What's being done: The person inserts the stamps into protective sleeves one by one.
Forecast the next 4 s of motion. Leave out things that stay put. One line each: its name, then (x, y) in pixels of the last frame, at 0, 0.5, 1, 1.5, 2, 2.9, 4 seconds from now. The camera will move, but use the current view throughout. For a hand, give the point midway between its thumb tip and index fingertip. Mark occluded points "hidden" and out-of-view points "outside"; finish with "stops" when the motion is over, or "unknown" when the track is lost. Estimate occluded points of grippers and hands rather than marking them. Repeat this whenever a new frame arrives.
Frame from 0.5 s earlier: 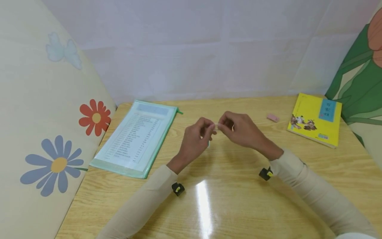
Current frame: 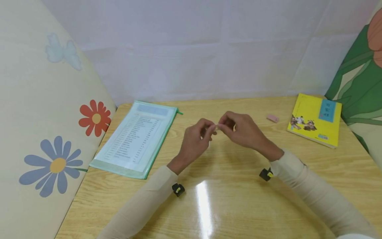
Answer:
small clear stamp sleeve: (216, 126) (215, 127) (216, 127) (216, 127) (216, 129) (216, 127) (223, 138)
right hand: (206, 127) (205, 128) (206, 128) (205, 128) (206, 129) (206, 127) (211, 133)

